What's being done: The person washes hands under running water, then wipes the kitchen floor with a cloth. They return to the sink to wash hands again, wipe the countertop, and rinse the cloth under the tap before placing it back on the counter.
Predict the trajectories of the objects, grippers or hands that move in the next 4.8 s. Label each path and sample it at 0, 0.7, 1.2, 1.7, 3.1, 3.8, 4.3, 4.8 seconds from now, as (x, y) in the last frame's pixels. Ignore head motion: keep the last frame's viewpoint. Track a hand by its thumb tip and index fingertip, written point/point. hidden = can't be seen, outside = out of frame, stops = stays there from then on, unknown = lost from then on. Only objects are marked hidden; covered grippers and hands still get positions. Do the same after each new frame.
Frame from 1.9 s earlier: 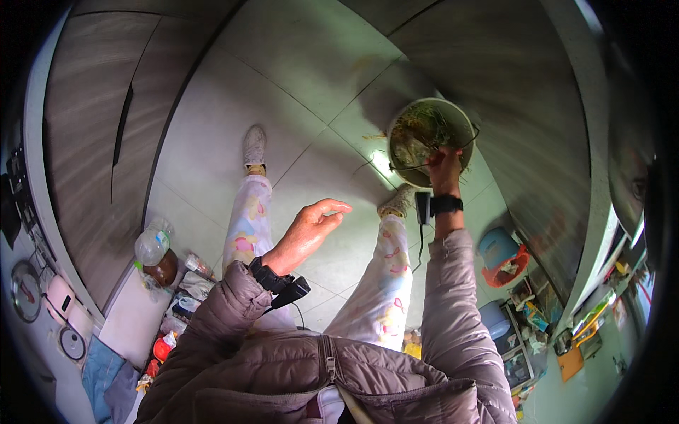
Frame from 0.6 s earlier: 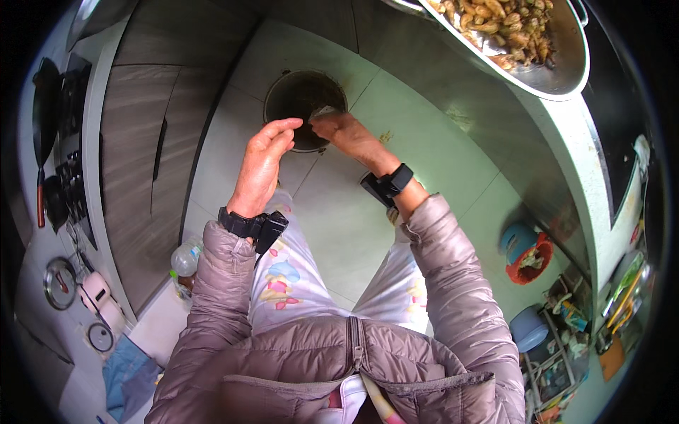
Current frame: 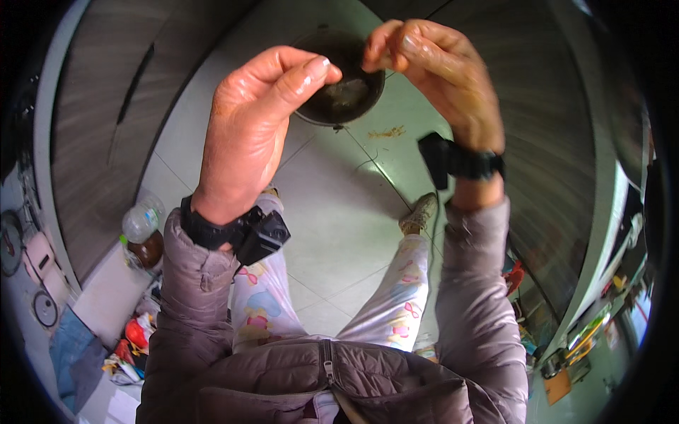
bunch of stringy food scraps: (387, 134) (387, 134) (388, 134) (375, 135) (382, 155) (409, 128) (383, 137) (378, 136)
left hand: (314, 81)/(330, 72) (349, 191)/(352, 189) (334, 198)/(336, 196) (334, 197)/(337, 195) (327, 191)/(332, 189) (320, 187)/(325, 184) (320, 185)/(324, 182) (327, 188)/(333, 186)
right hand: (408, 46)/(390, 55) (400, 141)/(411, 129) (385, 142)/(399, 130) (364, 150)/(373, 133) (378, 158)/(381, 163) (411, 125)/(413, 127) (387, 132)/(387, 133) (382, 133)/(381, 134)

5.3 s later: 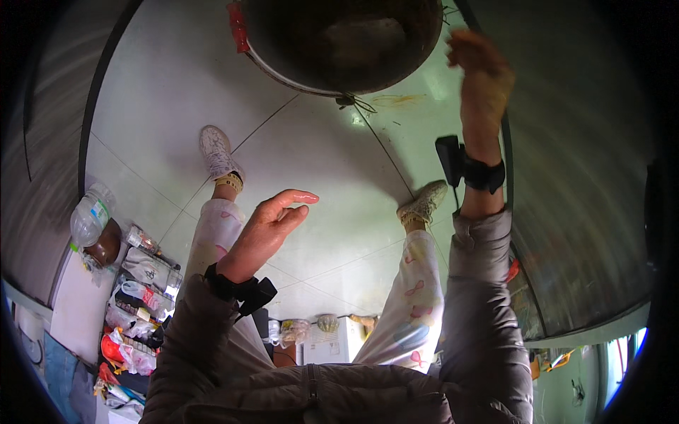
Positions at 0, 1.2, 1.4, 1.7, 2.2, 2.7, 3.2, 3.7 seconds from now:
left hand: (305, 212)/(316, 202) (301, 205)/(309, 196) (299, 204)/(307, 195) (307, 211)/(315, 204) (320, 222)/(329, 213) (305, 215)/(313, 205) (317, 209)/(323, 200) (324, 213)/(330, 204)
right hand: (456, 53)/(449, 41) (403, 97)/(401, 95) (372, 100)/(372, 102) (357, 134)/(358, 137) (375, 41)/(372, 43) (364, 113)/(359, 109) (409, 99)/(402, 95) (459, 97)/(456, 88)

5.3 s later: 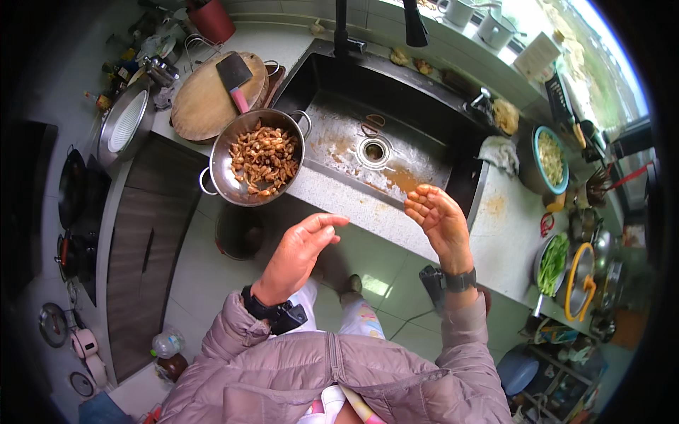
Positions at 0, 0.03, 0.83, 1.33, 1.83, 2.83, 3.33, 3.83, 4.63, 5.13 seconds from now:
black faucet lever: (355, 46) (355, 46) (351, 32) (357, 43) stops
left hand: (329, 234)/(343, 223) (327, 225)/(342, 215) (342, 145)/(353, 139) (379, 103)/(388, 100) (389, 94)/(395, 96) (360, 95)/(373, 99) (377, 103)/(385, 107) (362, 105)/(374, 113) (342, 94)/(358, 99) (363, 90)/(374, 98)
right hand: (431, 197)/(420, 191) (434, 188)/(422, 182) (341, 39)/(335, 40) (419, 73)/(409, 67) (418, 56)/(412, 52) (361, 91)/(357, 98) (370, 81)/(358, 87) (363, 126)/(358, 123) (380, 91)/(380, 92) (372, 84)/(373, 91)

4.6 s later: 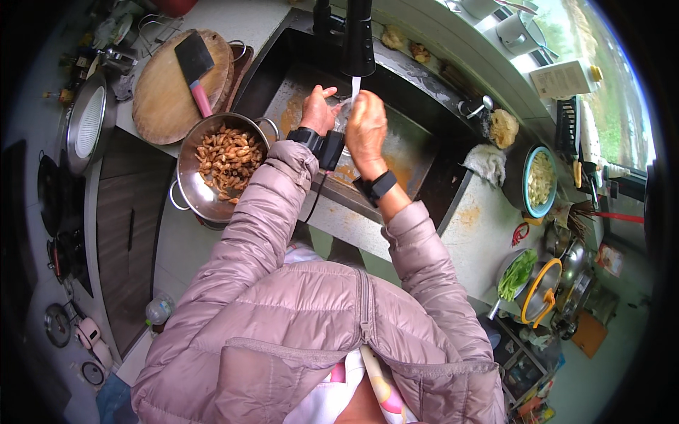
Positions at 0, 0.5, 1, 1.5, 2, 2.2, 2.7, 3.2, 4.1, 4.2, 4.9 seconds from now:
left hand: (319, 82)/(338, 86) (343, 85)/(356, 92) (350, 100)/(358, 108) (364, 111)/(355, 104) (363, 109)/(358, 108) (352, 116)/(346, 115) (361, 110)/(358, 112) (361, 111)/(361, 114) (349, 94)/(356, 99) (342, 89)/(353, 94) (345, 102)/(355, 106)
right hand: (362, 98)/(362, 94) (356, 76)/(356, 81) (368, 79)/(352, 88) (388, 98)/(375, 103) (391, 113)/(382, 112) (394, 109)/(382, 108) (403, 105)/(389, 95) (408, 107)/(399, 101) (375, 79)/(366, 80) (360, 82)/(352, 86) (344, 119)/(356, 100)

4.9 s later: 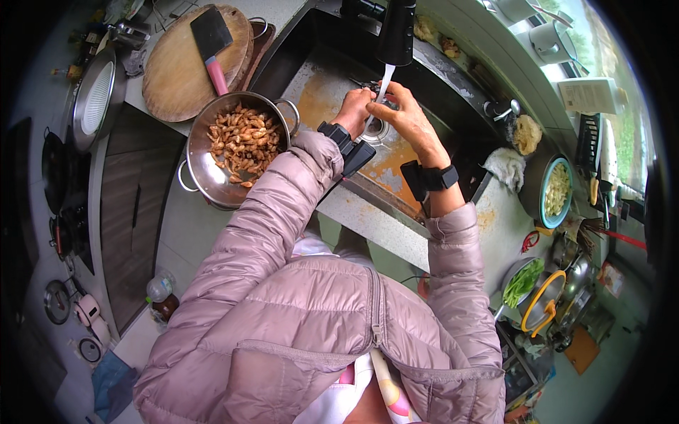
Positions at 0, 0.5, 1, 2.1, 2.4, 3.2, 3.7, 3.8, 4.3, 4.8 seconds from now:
left hand: (369, 90)/(380, 94) (366, 90)/(378, 96) (362, 96)/(371, 100) (348, 67)/(377, 76) (342, 62)/(371, 70) (342, 67)/(372, 77) (359, 78)/(376, 79) (367, 83)/(380, 84) (367, 91)/(375, 91) (345, 80)/(355, 79)
right hand: (371, 108)/(382, 89) (349, 135)/(358, 93) (380, 90)/(375, 91) (362, 98)/(350, 93) (366, 91)/(352, 95) (352, 91)/(360, 83) (386, 66)/(372, 63) (383, 70)/(371, 70) (380, 115)/(375, 105) (375, 71)/(365, 78)

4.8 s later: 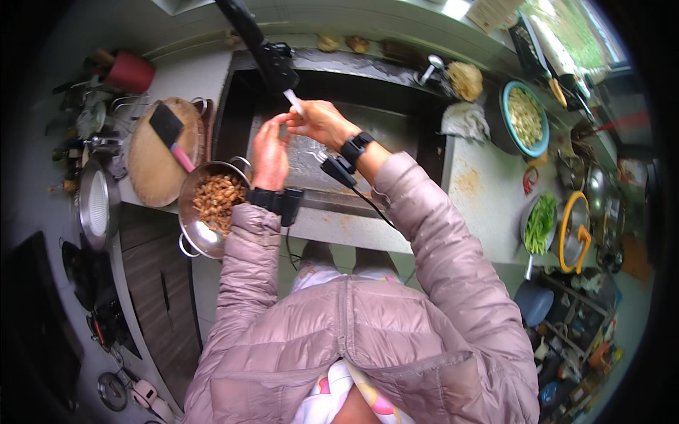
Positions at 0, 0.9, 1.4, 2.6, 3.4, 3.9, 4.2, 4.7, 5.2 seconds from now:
left hand: (275, 121)/(284, 115) (306, 152)/(316, 144) (301, 162)/(308, 153) (317, 189)/(324, 180) (332, 183)/(339, 173) (310, 171)/(316, 162) (295, 169)/(303, 160) (285, 176)/(293, 166) (271, 166)/(278, 155)
right hand: (295, 101)/(290, 111) (462, 181)/(485, 173) (330, 137)/(326, 138) (452, 157)/(472, 146) (381, 190)/(397, 163) (389, 208)/(404, 183) (377, 209)/(401, 193) (313, 234)/(307, 206) (307, 106)/(301, 109)

